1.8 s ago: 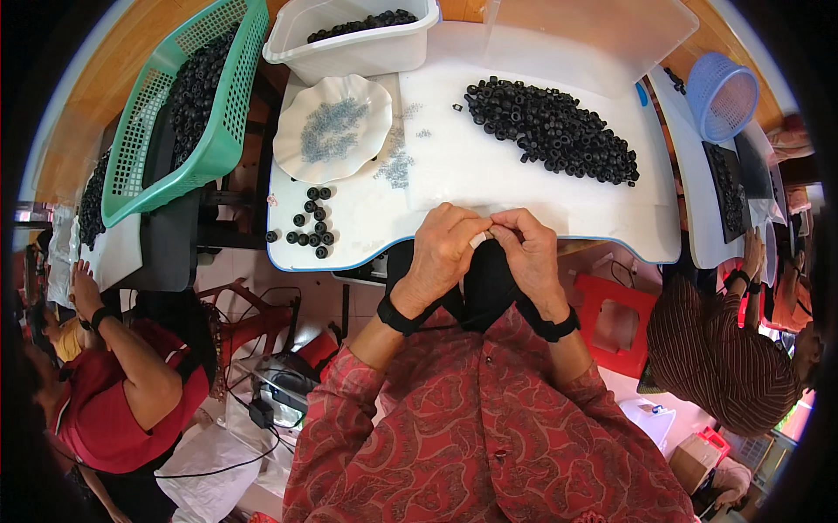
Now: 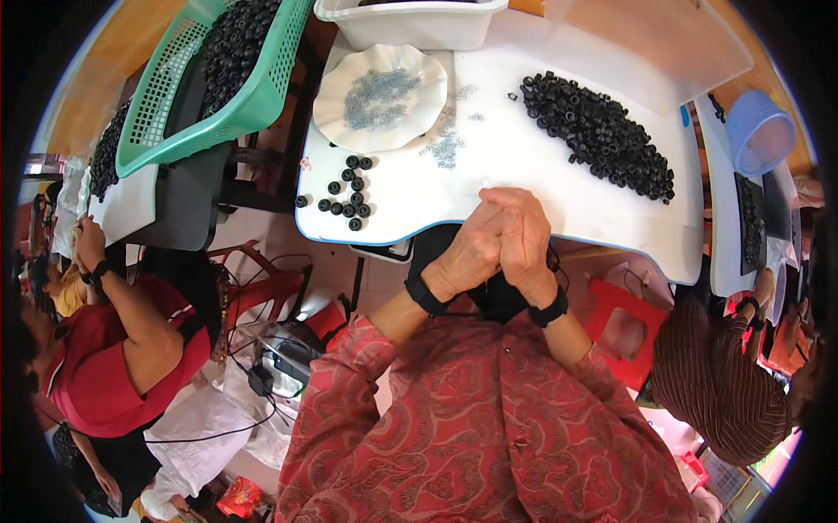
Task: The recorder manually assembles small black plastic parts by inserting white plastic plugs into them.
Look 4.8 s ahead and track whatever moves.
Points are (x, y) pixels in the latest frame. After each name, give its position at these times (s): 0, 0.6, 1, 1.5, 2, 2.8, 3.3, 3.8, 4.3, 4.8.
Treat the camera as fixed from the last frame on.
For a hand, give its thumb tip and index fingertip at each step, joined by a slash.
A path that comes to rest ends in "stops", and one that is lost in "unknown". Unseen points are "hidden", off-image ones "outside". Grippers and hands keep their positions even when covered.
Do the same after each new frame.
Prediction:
black plastic wheel-shaped part: hidden (526, 222) (522, 211) (521, 221) (500, 144) hidden hidden hidden hidden hidden
left hand: (514, 247)/(522, 237) (518, 220)/(528, 212) (511, 211)/(519, 197) (511, 218)/(522, 210) (487, 141)/(497, 129) (436, 39)/(446, 34) (458, 158)/(457, 143) (456, 166)/(457, 149) (458, 163)/(463, 154) (498, 199)/(506, 190)
right hand: (509, 209)/(494, 196) (549, 210)/(550, 195) (526, 223)/(532, 213) (529, 231)/(533, 226) (528, 216)/(534, 215) (519, 218)/(525, 217) (519, 218)/(525, 217) (519, 218)/(525, 217) (519, 220)/(525, 216) (537, 207)/(534, 204)

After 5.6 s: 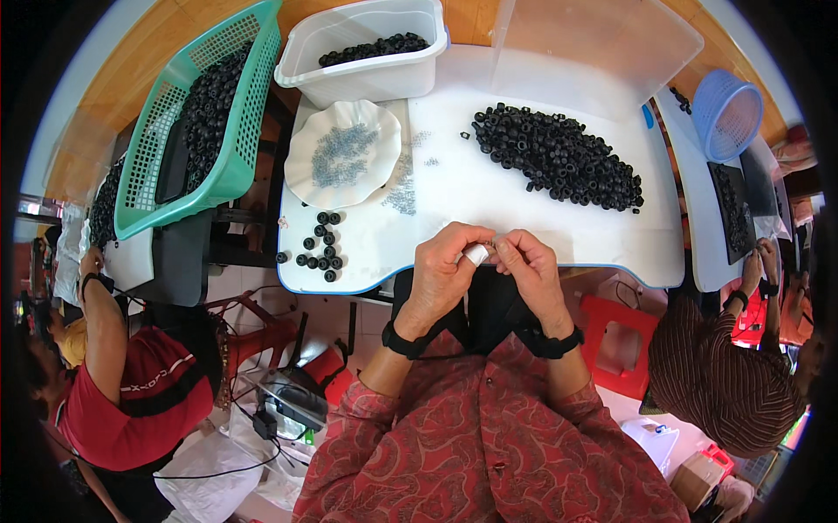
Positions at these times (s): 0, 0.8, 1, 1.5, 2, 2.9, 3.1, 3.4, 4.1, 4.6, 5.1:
black plastic round cap: hidden hidden hidden hidden hidden (520, 152) (520, 183) (494, 226) (471, 244) (478, 251) (481, 264)
left hand: (480, 248)/(487, 234) (479, 245)/(484, 237) (479, 244)/(484, 236) (457, 234)/(460, 221) (456, 203)/(467, 184) (514, 159)/(519, 144) (517, 197)/(521, 176) (486, 237)/(494, 212) (461, 247)/(469, 231) (467, 252)/(474, 237) (473, 265)/(481, 252)
right hand: (501, 244)/(492, 247) (501, 243)/(494, 248) (500, 245)/(495, 247) (498, 249)/(496, 244) (511, 243)/(514, 241) (508, 243)/(511, 241) (509, 243)/(512, 241) (509, 243)/(513, 240) (495, 256)/(494, 251) (491, 258)/(492, 252) (487, 267)/(492, 265)

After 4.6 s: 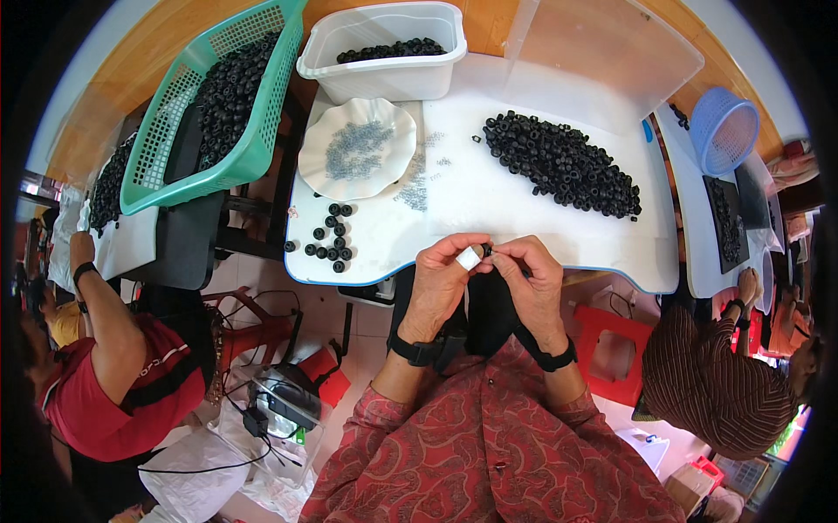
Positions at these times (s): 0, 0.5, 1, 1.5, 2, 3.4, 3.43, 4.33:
black plastic round cap: (486, 250) (488, 263) (486, 255) (482, 245) (481, 245) (473, 237) stops
left hand: (476, 250)/(483, 236) (480, 263)/(488, 251) (479, 254)/(488, 242) (472, 245)/(483, 233) (472, 244)/(482, 234) (466, 238)/(473, 223) stops
right hand: (499, 256)/(500, 250) (494, 265)/(498, 264) (495, 256)/(493, 254) (545, 209)/(545, 197) (537, 205)/(537, 196) (495, 249)/(483, 239) stops

